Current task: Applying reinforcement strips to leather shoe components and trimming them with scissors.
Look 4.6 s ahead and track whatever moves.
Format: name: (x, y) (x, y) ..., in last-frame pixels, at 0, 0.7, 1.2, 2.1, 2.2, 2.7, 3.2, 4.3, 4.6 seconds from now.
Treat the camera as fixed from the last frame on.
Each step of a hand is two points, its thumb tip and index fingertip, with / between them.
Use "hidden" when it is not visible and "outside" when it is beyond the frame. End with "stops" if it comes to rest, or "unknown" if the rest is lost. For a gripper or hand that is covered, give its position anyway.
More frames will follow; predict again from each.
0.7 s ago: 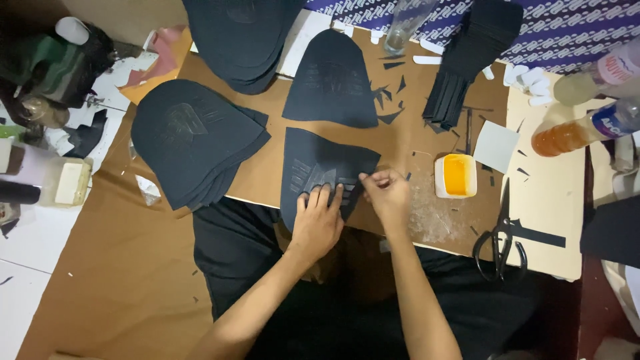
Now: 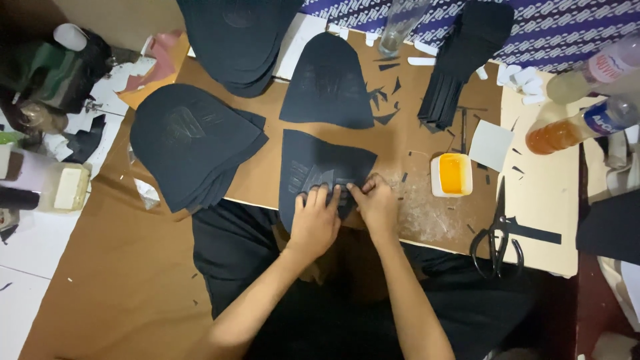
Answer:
black leather shoe upper with strips: (321, 176) (327, 187) (321, 188) (329, 191) (327, 192) (330, 192) (353, 206) (333, 189) (336, 188)
large black scissors: (499, 228) (502, 231) (489, 249) (383, 283) (382, 281) (384, 282) (441, 237) (405, 222) (381, 264)
left hand: (335, 215)/(338, 190) (317, 195)/(291, 174) (315, 203)/(303, 191) (314, 224)/(319, 197) (312, 225)/(317, 197) (315, 224)/(319, 198) (335, 230)/(338, 210) (332, 201)/(322, 206) (334, 218)/(349, 210)
right hand: (350, 185)/(364, 191) (470, 247)/(504, 254) (456, 274)/(474, 275) (361, 309)/(378, 294) (360, 309)/(377, 296) (365, 315)/(381, 296) (384, 250)/(406, 237) (382, 230)/(399, 231) (364, 279)/(377, 288)

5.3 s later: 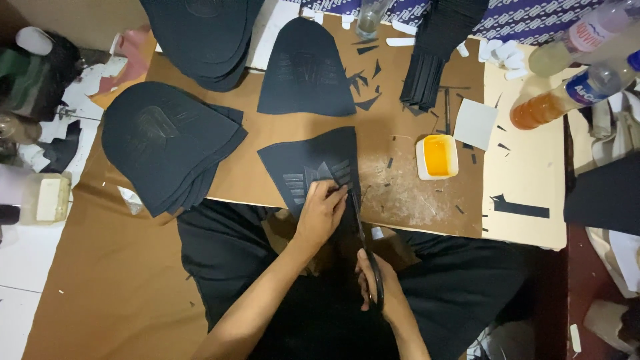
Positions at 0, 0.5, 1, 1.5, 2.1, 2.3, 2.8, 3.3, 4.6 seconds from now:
large black scissors: (367, 250) (362, 249) (366, 246) (362, 244) (356, 241) (356, 240) (356, 240) (355, 240) (407, 194)
left hand: (345, 196)/(347, 186) (346, 195)/(346, 188) (346, 192)/(346, 186) (346, 193)/(347, 185) (346, 193)/(346, 185) (345, 194)/(347, 186) (345, 193)/(347, 185) (345, 194)/(346, 187) (367, 230)/(366, 210)
right hand: (357, 248)/(355, 272) (351, 249)/(353, 272) (355, 247)/(356, 268) (347, 253)/(356, 267) (338, 250)/(361, 263) (338, 249)/(364, 257) (338, 250)/(363, 258) (337, 249)/(359, 260) (406, 207)/(424, 200)

